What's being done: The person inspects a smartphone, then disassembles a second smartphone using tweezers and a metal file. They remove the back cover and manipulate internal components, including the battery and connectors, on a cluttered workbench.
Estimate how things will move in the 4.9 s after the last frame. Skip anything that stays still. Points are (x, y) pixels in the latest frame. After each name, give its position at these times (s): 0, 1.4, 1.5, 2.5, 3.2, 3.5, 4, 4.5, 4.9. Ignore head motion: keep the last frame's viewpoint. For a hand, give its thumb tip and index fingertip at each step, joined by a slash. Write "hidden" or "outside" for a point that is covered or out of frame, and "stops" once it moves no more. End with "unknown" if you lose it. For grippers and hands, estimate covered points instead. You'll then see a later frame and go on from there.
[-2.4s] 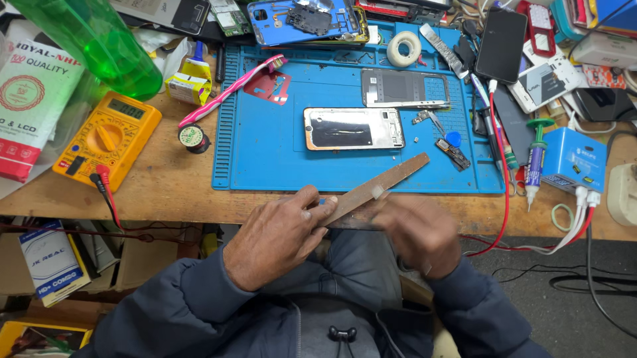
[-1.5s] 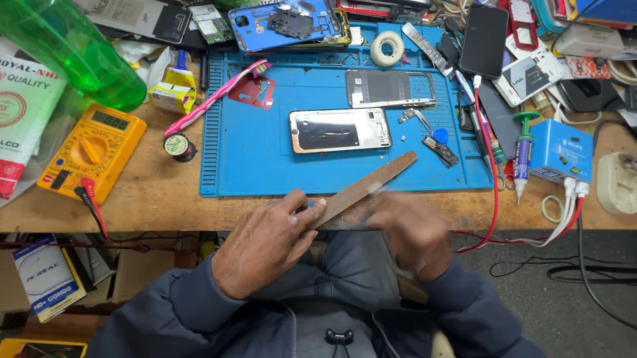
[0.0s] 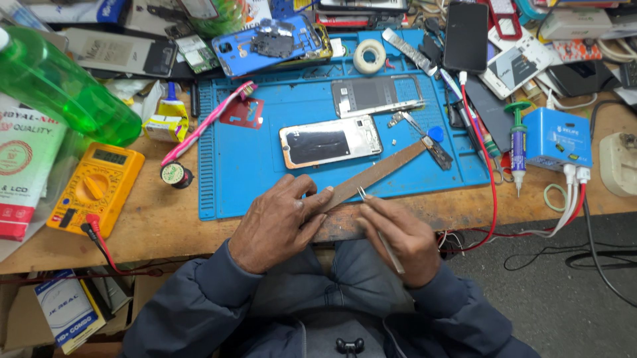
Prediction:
flat metal file: (356, 184) (355, 186) (356, 187) (247, 243) (128, 214) (151, 198) stops
metal tweezers: (383, 237) (385, 229) (394, 222) (449, 164) (442, 188) (436, 169) (452, 176) (452, 178) (457, 173)
white phone frame with black panel: (330, 141) (330, 141) (330, 141) (330, 141) (330, 141) (330, 141) (339, 143) (337, 153) (320, 132)
left hand: (323, 218)/(332, 190) (321, 218)/(330, 192) (321, 220)/(330, 195) (214, 303)/(207, 266) (129, 256)/(108, 239) (241, 217)/(225, 174) (332, 179)/(329, 116) (342, 178)/(329, 129) (316, 129)/(303, 99)
right hand: (373, 213)/(374, 197) (372, 212)/(368, 196) (375, 208)/(371, 194) (438, 175)/(442, 174) (431, 180)/(421, 169) (423, 170)/(419, 145) (472, 168)/(440, 155) (456, 170)/(440, 155) (445, 167)/(443, 148)

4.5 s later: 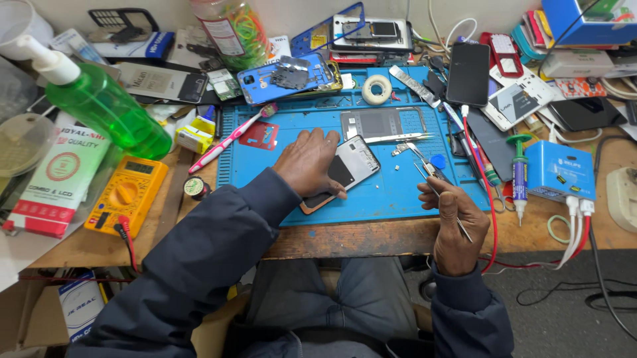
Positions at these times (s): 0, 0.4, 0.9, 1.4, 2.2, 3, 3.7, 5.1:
metal tweezers: (444, 201) (448, 196) (402, 204) (365, 161) (352, 167) (345, 161) (329, 147) (349, 143)
white phone frame with black panel: (338, 173) (321, 153) (320, 197) (321, 195) (320, 194) (319, 194) (318, 197) (332, 180)
left hand: (342, 196)/(332, 151) (316, 150)/(307, 123) (311, 189)/(292, 150) (310, 181)/(312, 166) (311, 181)/(312, 164) (308, 182)/(310, 165) (309, 185)/(310, 168) (313, 173)/(307, 138)
right hand: (446, 193)/(434, 179) (435, 190)/(436, 172) (381, 197)/(381, 180) (342, 168)/(340, 156) (330, 170)/(329, 161) (320, 161)/(322, 155) (311, 153)/(312, 145) (320, 142)/(315, 129)

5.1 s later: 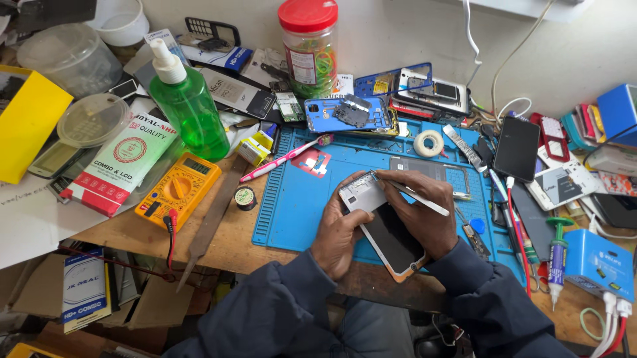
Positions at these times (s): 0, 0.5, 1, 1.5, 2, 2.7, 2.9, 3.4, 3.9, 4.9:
metal tweezers: (412, 194) (429, 186) (425, 187) (432, 176) (438, 164) (421, 176) (422, 176) (429, 179) (427, 172) (439, 166)
white phone frame with black panel: (383, 225) (397, 212) (397, 205) (399, 207) (404, 209) (400, 217) (400, 218) (399, 217) (402, 217) (400, 208)
left hand: (367, 213)/(364, 178) (360, 165)/(397, 158) (368, 164)/(402, 157) (372, 165)/(403, 157) (373, 165)/(405, 159) (379, 167)/(412, 165) (381, 167)/(416, 169) (382, 170)/(414, 172) (383, 162)/(413, 165) (365, 164)/(398, 160)
right hand: (382, 186)/(381, 173) (404, 173)/(407, 162) (399, 174)/(402, 161) (397, 171)/(400, 163) (404, 165)/(411, 159) (391, 175)/(397, 170) (391, 178)/(396, 171) (394, 178)/(398, 172) (395, 177)/(399, 171) (409, 162)/(415, 160)

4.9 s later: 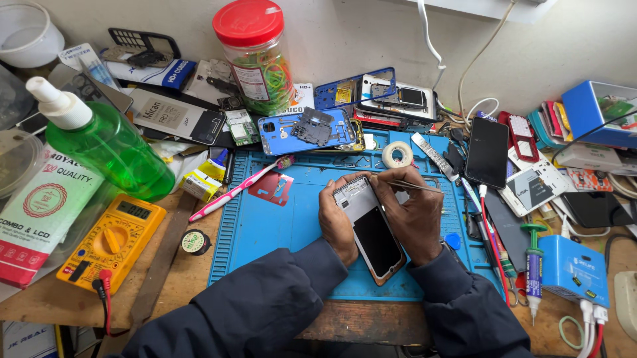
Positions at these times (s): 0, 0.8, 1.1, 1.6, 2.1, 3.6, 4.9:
metal tweezers: (406, 184) (407, 195) (410, 183) (401, 196) (408, 182) (405, 183) (395, 180)

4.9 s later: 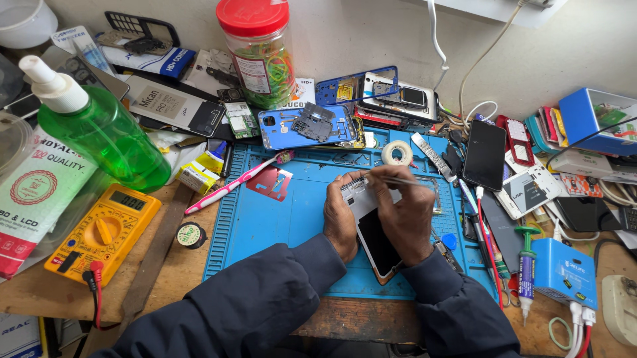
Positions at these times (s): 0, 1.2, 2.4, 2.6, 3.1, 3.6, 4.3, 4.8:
metal tweezers: (396, 180) (409, 184) (413, 195) (412, 194) (409, 184) (406, 186) (412, 187) (407, 192)
right hand: (374, 174)/(381, 167) (381, 182)/(386, 176) (381, 194)/(385, 187) (380, 190)/(384, 183) (380, 182)/(385, 176) stops

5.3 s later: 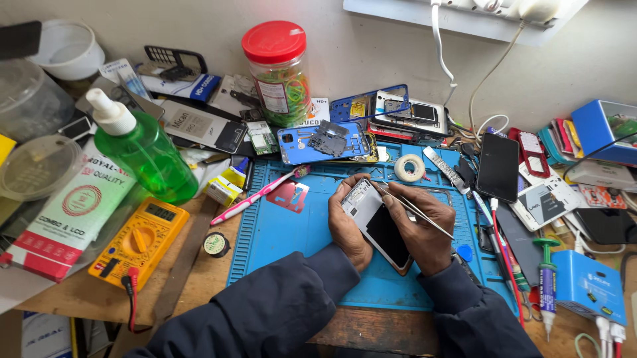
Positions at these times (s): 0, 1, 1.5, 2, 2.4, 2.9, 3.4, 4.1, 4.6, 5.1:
metal tweezers: (416, 211) (405, 211) (408, 209) (409, 212) (401, 222) (406, 222) (398, 229) (402, 221) stops
left hand: (340, 188)/(363, 178) (344, 195)/(360, 180) (344, 196)/(362, 184) (345, 195)/(363, 185) (344, 194)/(363, 185) (342, 191)/(365, 184) (351, 187)/(376, 183) (353, 188)/(379, 183) stops
right hand: (386, 200)/(391, 184) (377, 198)/(377, 186) (380, 197)/(379, 185) (378, 201)/(377, 190) (374, 205)/(373, 193) (374, 210)/(372, 199) (372, 216)/(368, 205) stops

